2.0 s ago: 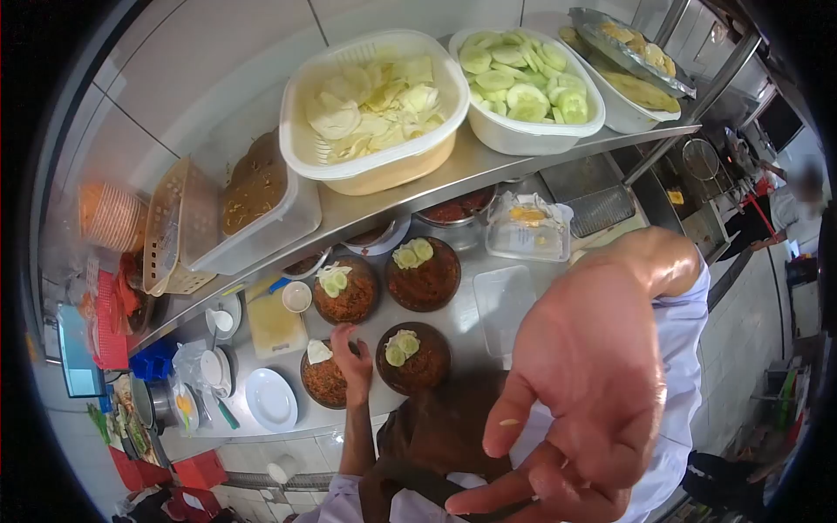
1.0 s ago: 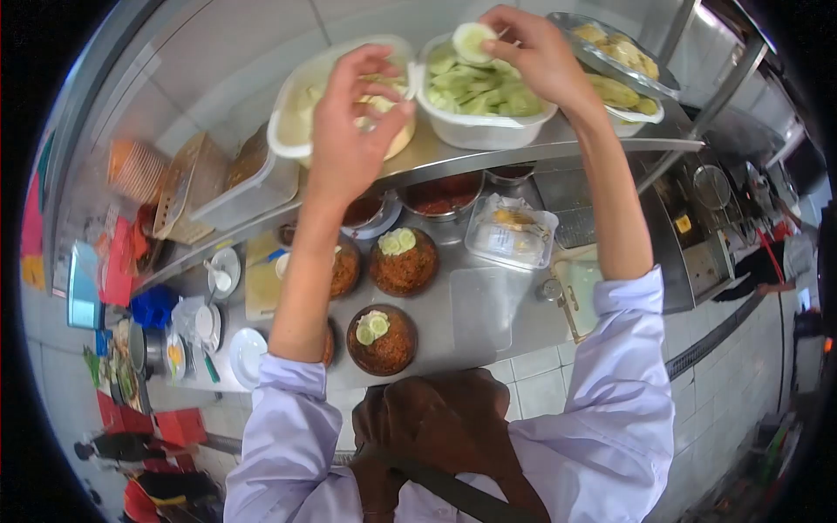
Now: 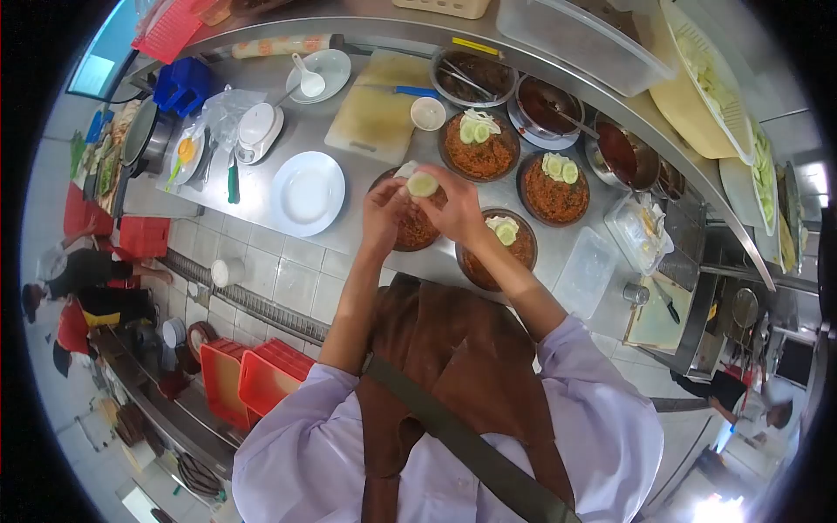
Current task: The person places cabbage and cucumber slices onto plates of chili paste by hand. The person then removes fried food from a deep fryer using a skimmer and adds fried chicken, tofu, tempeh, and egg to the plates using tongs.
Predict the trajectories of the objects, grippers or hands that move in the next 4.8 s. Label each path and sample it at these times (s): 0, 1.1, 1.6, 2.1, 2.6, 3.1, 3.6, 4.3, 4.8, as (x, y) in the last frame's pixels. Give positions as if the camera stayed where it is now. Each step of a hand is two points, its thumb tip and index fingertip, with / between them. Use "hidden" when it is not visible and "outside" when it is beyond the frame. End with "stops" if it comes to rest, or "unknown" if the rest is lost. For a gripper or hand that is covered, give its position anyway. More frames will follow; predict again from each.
left hand: (405, 189)/(410, 180) (398, 175)/(403, 165) (403, 181)/(405, 170) (397, 173)/(395, 161) (619, 268)/(636, 276) (706, 515)/outside (718, 417)/(713, 418) (680, 373)/(682, 364) (680, 381)/(680, 371)
right hand: (419, 194)/(424, 168) (422, 178)/(422, 173) (429, 185)/(432, 179) (436, 214)/(441, 205) (563, 347)/(571, 337) (606, 419)/(611, 416) (648, 423)/(651, 422) (743, 359)/(741, 358) (726, 394)/(732, 389)

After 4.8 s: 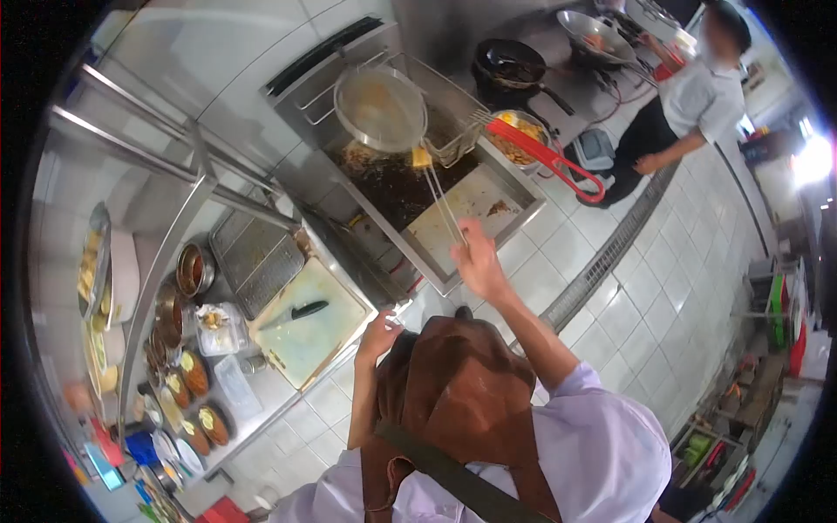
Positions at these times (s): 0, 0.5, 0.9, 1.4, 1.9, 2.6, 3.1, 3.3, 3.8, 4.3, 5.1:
long-handled mesh skimmer: (385, 112) (396, 185) (415, 176) (397, 168) (383, 164) (391, 170) (413, 185) (416, 194) (450, 212) (469, 211) (534, 161)
fried chicken piece: (365, 161) (365, 161) (365, 161) (365, 161) (363, 157) (369, 161) (390, 175) (393, 182) (434, 203) (454, 202) (517, 150)
yellow tofu block: (421, 157) (421, 157) (421, 157) (393, 166) (380, 157) (394, 168) (415, 187) (420, 197) (460, 218) (478, 221) (542, 170)
left hand: (399, 326)/(393, 315) (380, 346)/(372, 335) (361, 353)/(354, 343) (362, 361)/(353, 353) (364, 363)/(354, 358) (365, 363)/(356, 358) (368, 356)/(360, 348) (372, 352)/(365, 344) (383, 346)/(376, 334) (388, 339)/(383, 327) (383, 338)/(377, 330)
right hand: (462, 246)/(462, 224) (433, 233)/(427, 237) (427, 203)/(422, 202) (400, 188)/(397, 184) (396, 187)/(398, 185) (431, 216)/(426, 215) (456, 248)/(450, 244) (466, 267)/(456, 260) (497, 310)/(490, 311) (505, 318)/(497, 314) (574, 263)/(566, 258)

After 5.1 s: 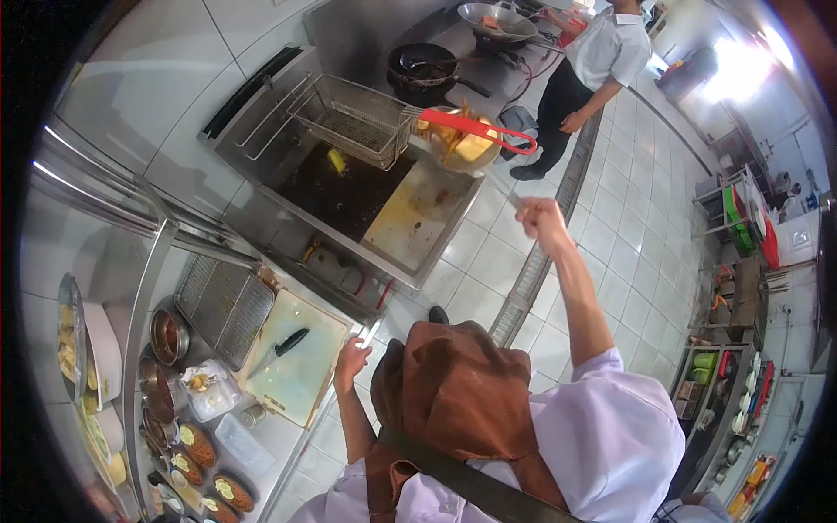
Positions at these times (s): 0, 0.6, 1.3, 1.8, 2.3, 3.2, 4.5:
long-handled mesh skimmer: (466, 144) (468, 115) (471, 106) (469, 110) (467, 107) (461, 88) (286, 136)
fried chicken piece: (450, 131) (452, 113) stops
yellow tofu block: (476, 144) (467, 120) (457, 128) stops
left hand: (371, 347)/(363, 342) (397, 357)/(397, 368) (447, 295)/(440, 303) (451, 290)/(441, 296) (448, 295)/(435, 300) (451, 293)/(438, 296) (384, 380)/(379, 372)
right hand: (528, 214)/(520, 212) (514, 147)/(510, 149) (520, 148)/(516, 142) (514, 175)/(508, 157) (503, 179)/(500, 160) (505, 166)/(501, 149) (361, 203)/(361, 192)

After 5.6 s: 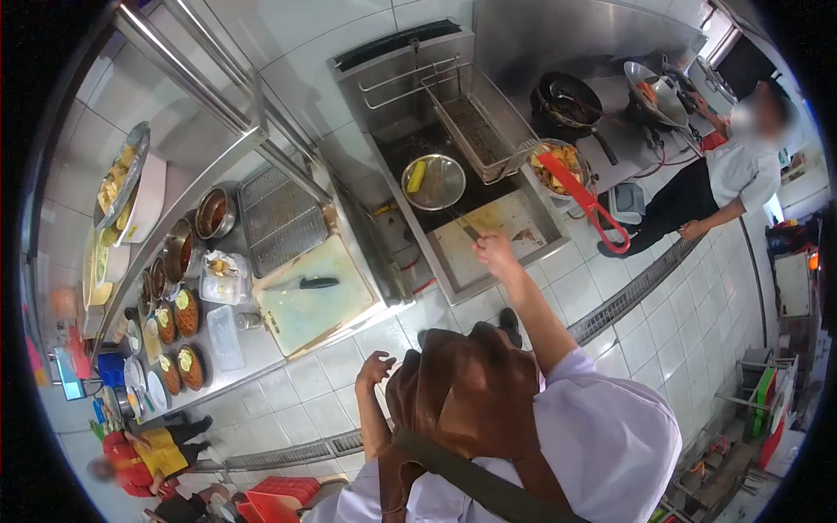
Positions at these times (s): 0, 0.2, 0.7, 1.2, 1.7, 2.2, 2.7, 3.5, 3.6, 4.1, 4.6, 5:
long-handled mesh skimmer: (434, 183) (448, 201) (504, 230) (570, 163) (567, 160) (570, 157) (540, 54) (467, 102) stops
green eggplant piece: (416, 177) (427, 197) (480, 230) (552, 160) (558, 171) stops
left hand: (395, 359)/(388, 355) (419, 350)/(411, 350) (498, 350)/(490, 353) (520, 342)/(509, 344) (511, 357)/(500, 359) (514, 351)/(500, 352) (515, 349)/(503, 350) (504, 377)/(488, 379) (496, 382)/(477, 385) unknown
right hand: (480, 240)/(478, 238) (518, 263)/(516, 259) (620, 277)/(615, 279) (641, 232)/(636, 231) (619, 235)/(621, 217) (619, 242)/(621, 223) (642, 187)/(645, 171) (591, 206)/(588, 211) (594, 216)/(591, 221) (578, 237)/(577, 239) (614, 235)/(611, 235) (577, 183)/(577, 183)

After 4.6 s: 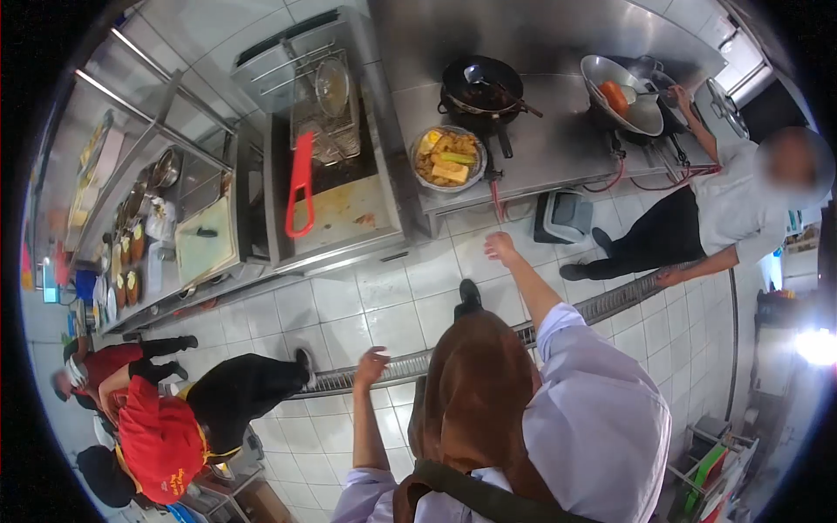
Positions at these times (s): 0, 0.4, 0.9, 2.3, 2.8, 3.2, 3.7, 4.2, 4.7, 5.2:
fried chicken piece: (445, 152) (445, 152) (443, 179) (313, 381) (208, 383) (168, 354) (141, 290) (145, 269) stops
yellow tofu block: (450, 171) (450, 171) (463, 202) (351, 389) (230, 385) (182, 356) (148, 298) (147, 277) stops
green eggplant piece: (455, 158) (455, 158) (460, 190) (338, 372) (217, 376) (171, 349) (141, 289) (141, 266) (131, 269) (131, 269)
metal colander bowl of fried food: (447, 158) (448, 158) (450, 185) (326, 380) (219, 382) (177, 354) (148, 292) (149, 271) stops
left hand: (388, 359)/(386, 348) (460, 271)/(454, 259) (436, 217)/(415, 220) (344, 425)/(313, 423) (233, 419)/(217, 423) (183, 385)/(173, 389) (145, 322)/(137, 321) (141, 296)/(134, 295) (139, 299)/(138, 293) (134, 317)/(138, 313)
right hand: (486, 237)/(485, 238) (466, 174)/(474, 176) (483, 193)/(487, 182) (362, 370)/(361, 354) (235, 364)/(233, 351) (183, 339)/(182, 330) (153, 287)/(154, 278) (153, 267)/(156, 257) (116, 249)/(115, 244) (118, 231)/(118, 227)

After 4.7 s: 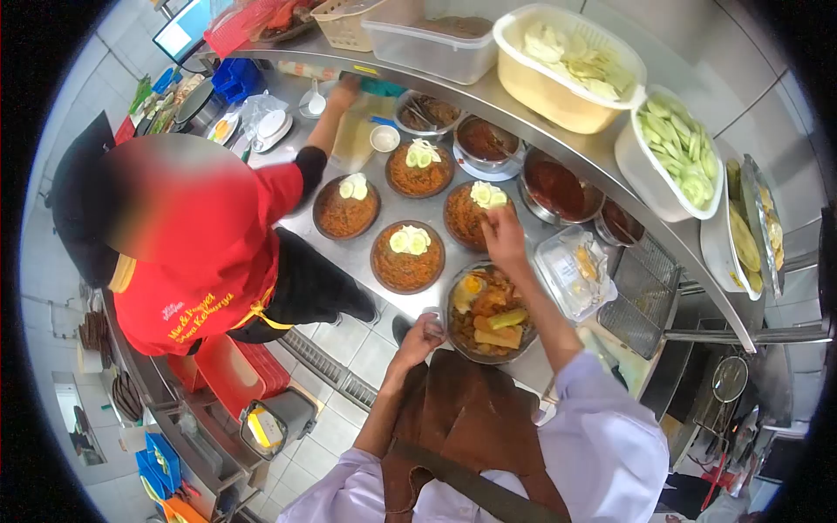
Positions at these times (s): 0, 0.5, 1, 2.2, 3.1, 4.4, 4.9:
fried chicken piece: (489, 301) (489, 301) (489, 301) (489, 301) (493, 305) (418, 268) (411, 273)
metal tongs: (421, 114) (421, 114) (422, 115) (537, 294) (530, 289) (402, 268) (391, 270)
left hand: (441, 340)/(434, 315) (375, 324)/(376, 311) (366, 297)/(369, 284) (420, 296)/(425, 286) (401, 308)/(404, 296) (292, 321)/(289, 309) (270, 332)/(268, 323)
right hand: (485, 224)/(491, 214) (424, 121)/(428, 112) (437, 113)/(443, 108) (550, 305)/(544, 290) (551, 292)/(544, 279) (368, 263)/(368, 261) (360, 276)/(357, 274)

